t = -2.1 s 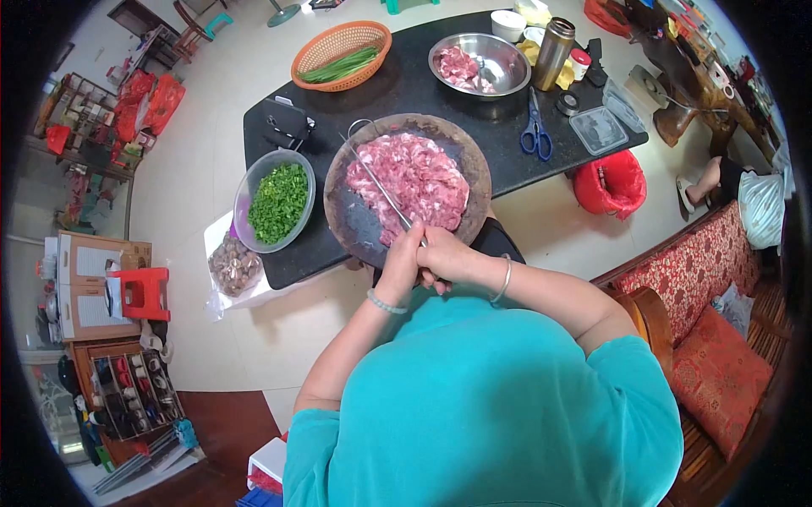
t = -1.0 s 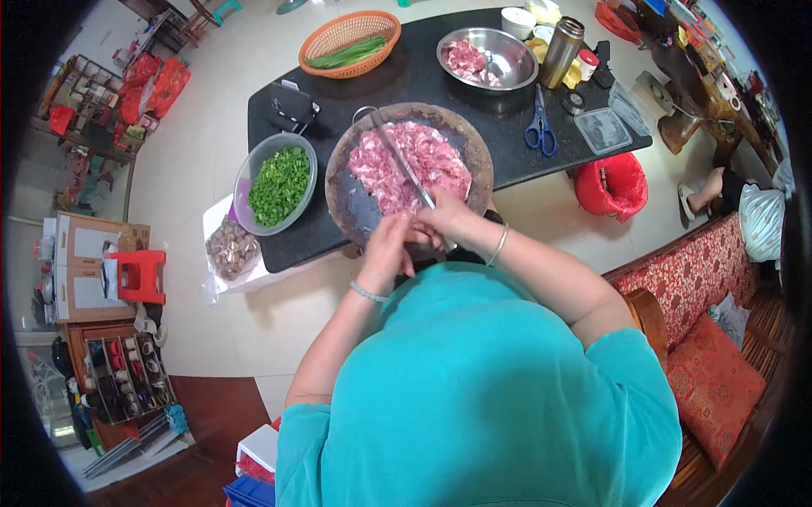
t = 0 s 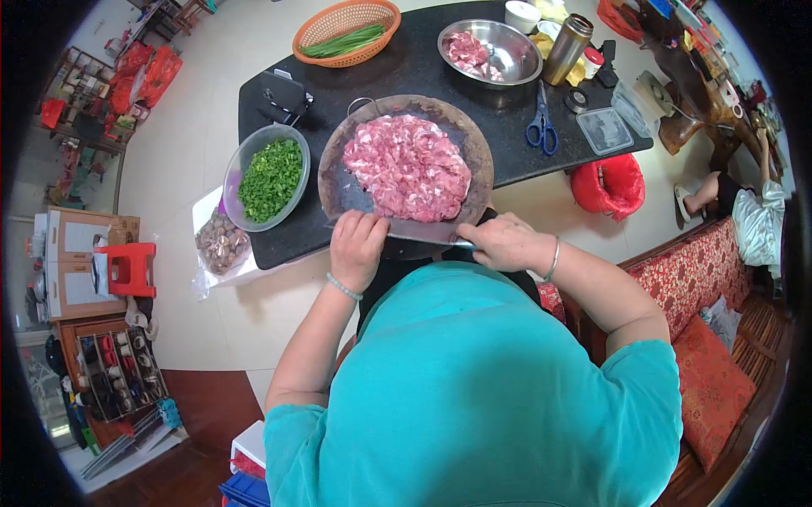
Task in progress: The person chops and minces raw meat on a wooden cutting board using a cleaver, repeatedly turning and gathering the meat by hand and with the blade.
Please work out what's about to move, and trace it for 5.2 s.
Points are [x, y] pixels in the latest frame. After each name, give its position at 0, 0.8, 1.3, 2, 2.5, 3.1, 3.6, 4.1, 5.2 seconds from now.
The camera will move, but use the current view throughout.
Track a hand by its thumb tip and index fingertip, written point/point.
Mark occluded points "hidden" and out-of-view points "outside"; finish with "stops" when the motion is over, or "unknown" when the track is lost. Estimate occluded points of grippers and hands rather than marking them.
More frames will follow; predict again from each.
steel cleaver: [416, 231] [402, 223] [407, 180] [505, 184] [415, 170] [445, 242] [451, 197] [420, 158] [411, 157]
pile of minced raw pork: [407, 166] [407, 166] [401, 157] [403, 162] [396, 160] [398, 165] [396, 156] [396, 152] [401, 160]
left hand: [383, 231]/[385, 222] [328, 217]/[310, 195] [335, 237]/[333, 223] [359, 245]/[361, 233] [354, 256]/[356, 244] [316, 252]/[316, 239] [325, 255]/[327, 245] [339, 254]/[342, 243] [348, 255]/[350, 243]
right hand: [480, 254]/[469, 238] [475, 252]/[460, 236] [459, 223]/[455, 207] [498, 237]/[504, 231] [432, 230]/[440, 213] [501, 259]/[511, 246] [512, 199]/[510, 186] [475, 180]/[484, 167] [439, 187]/[450, 211]

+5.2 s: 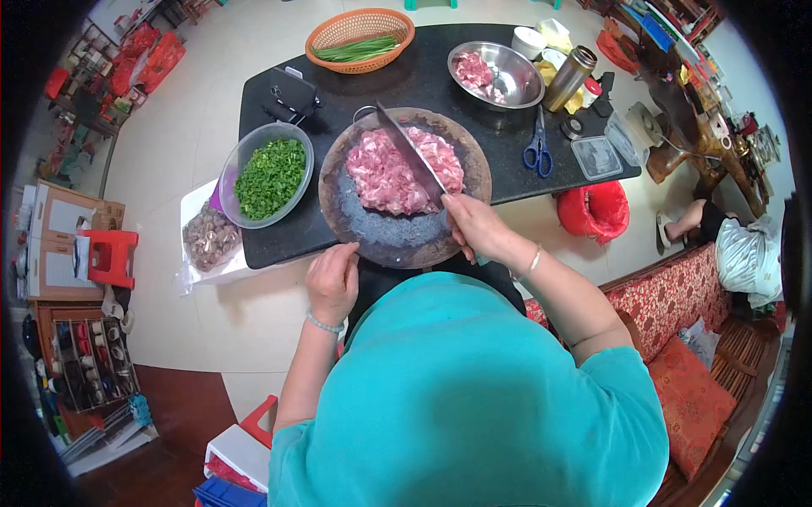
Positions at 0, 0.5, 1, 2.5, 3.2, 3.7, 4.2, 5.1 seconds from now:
steel cleaver: [421, 167] [410, 182] [418, 150] [424, 182] [422, 191] [432, 191] [426, 191] [412, 166]
left hand: [351, 258]/[354, 246] [394, 256]/[395, 246] [452, 221]/[444, 214] [444, 207]/[450, 237] [430, 212]/[443, 231] [443, 211]/[451, 230] [441, 216]/[449, 234] [440, 217]/[446, 220]
right hand: [447, 198]/[453, 223] [430, 222]/[439, 238] [427, 236]/[427, 223] [428, 233]/[425, 229] [742, 350]/[683, 393] [727, 395]/[683, 415] [447, 259]/[448, 252] [427, 245]/[425, 236]

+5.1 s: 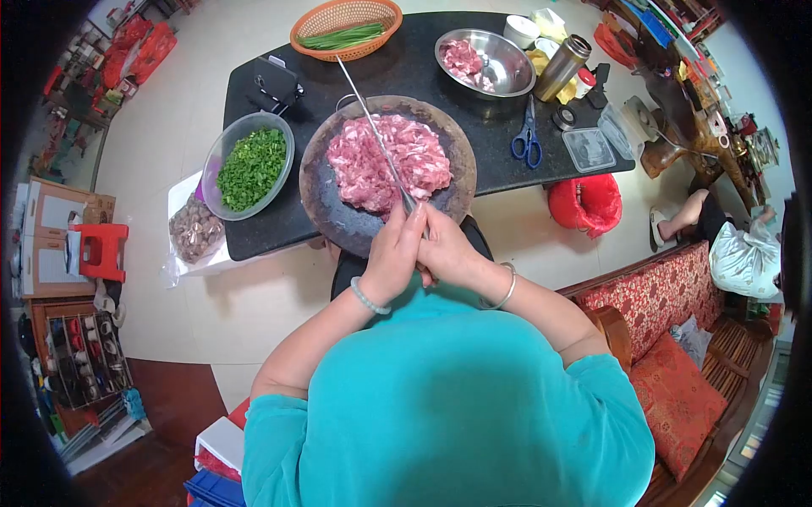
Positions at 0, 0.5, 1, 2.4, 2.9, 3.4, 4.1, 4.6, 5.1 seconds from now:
steel cleaver: [387, 156] [364, 153] [359, 186] [392, 171] [369, 159] [375, 182] [411, 143] [418, 166] [415, 164]
left hand: [416, 209]/[423, 212] [398, 213]/[405, 207] [378, 212]/[393, 219] [412, 207]/[423, 223] [398, 209]/[411, 218] [395, 212]/[407, 224] [430, 189]/[436, 203] [431, 196]/[437, 215] [432, 195]/[439, 220]
right hand: [402, 238]/[402, 229] [389, 236]/[389, 225] [375, 242]/[369, 235] [404, 239]/[398, 229] [393, 241]/[389, 231] [389, 241]/[387, 235] [416, 215]/[414, 211] [418, 220]/[413, 220] [418, 225]/[415, 221]

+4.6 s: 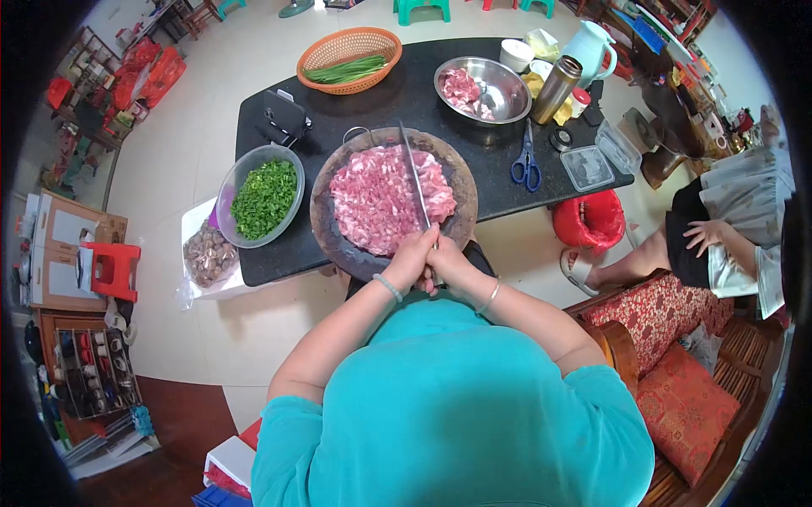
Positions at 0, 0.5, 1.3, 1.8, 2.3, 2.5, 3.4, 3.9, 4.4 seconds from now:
steel cleaver: [420, 196] [417, 195] [416, 195] [412, 183] [418, 183] [413, 194] [376, 195] [400, 207] [487, 221]
left hand: [433, 225]/[439, 242] [434, 224]/[442, 247] [433, 225]/[442, 246] [431, 227]/[440, 241] [429, 226]/[437, 244] [429, 226]/[439, 247] [400, 239]/[411, 257] [414, 256]/[412, 253] [375, 272]/[379, 267]
right hand: [421, 248]/[418, 248] [422, 252]/[419, 248] [420, 251]/[417, 250] [420, 253]/[416, 249] [418, 248]/[415, 248] [418, 252]/[414, 253] [394, 268]/[390, 259] [414, 257]/[418, 254] [476, 273]/[485, 274]

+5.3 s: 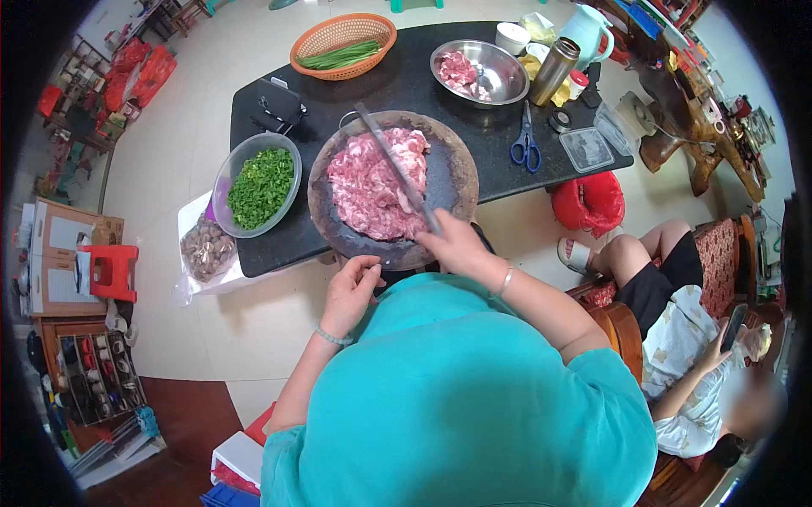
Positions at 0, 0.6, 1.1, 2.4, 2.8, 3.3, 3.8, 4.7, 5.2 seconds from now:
steel cleaver: [406, 184] [446, 160] [398, 203] [399, 188] [400, 180] [390, 188] [390, 147] [384, 146] [386, 156]
left hand: [377, 268]/[379, 262] [375, 265]/[379, 259] [389, 261]/[392, 257] [374, 258]/[378, 253] [378, 259]/[381, 253] [365, 258]/[365, 253] [357, 253]/[342, 252] [357, 252]/[342, 251] [349, 243]/[324, 237]
right hand: [420, 236]/[431, 229] [464, 190]/[470, 201] [442, 246]/[448, 233] [435, 220]/[447, 230] [434, 209]/[444, 203] [435, 203]/[450, 201] [431, 185]/[450, 182] [417, 182]/[430, 177] [420, 177]/[429, 171]

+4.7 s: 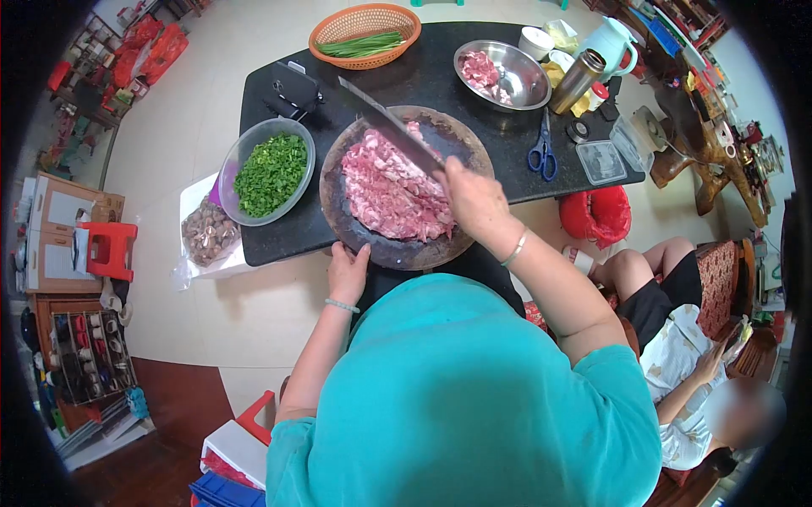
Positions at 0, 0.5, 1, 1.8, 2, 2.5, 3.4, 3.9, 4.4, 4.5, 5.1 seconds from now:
steel cleaver: [407, 143] [407, 153] [413, 150] [421, 155] [470, 166] [458, 192] [410, 134] [408, 171] [440, 242] [457, 256] [446, 170]
left hand: [367, 248]/[351, 246] [360, 239]/[334, 231] [353, 234]/[340, 226] [352, 203]/[350, 209] [351, 204]/[349, 209] [350, 203]/[349, 208] [351, 203]/[349, 208] [349, 204]/[347, 209] stops
right hand: [439, 183]/[452, 179] [440, 178]/[450, 172] [442, 170]/[456, 169] [446, 168]/[457, 168] [487, 189]/[490, 202] [465, 216]/[464, 221] [440, 180]/[457, 177] [444, 210]/[458, 206] [497, 250]/[495, 244] [510, 257]/[503, 251] [491, 190]/[492, 182]

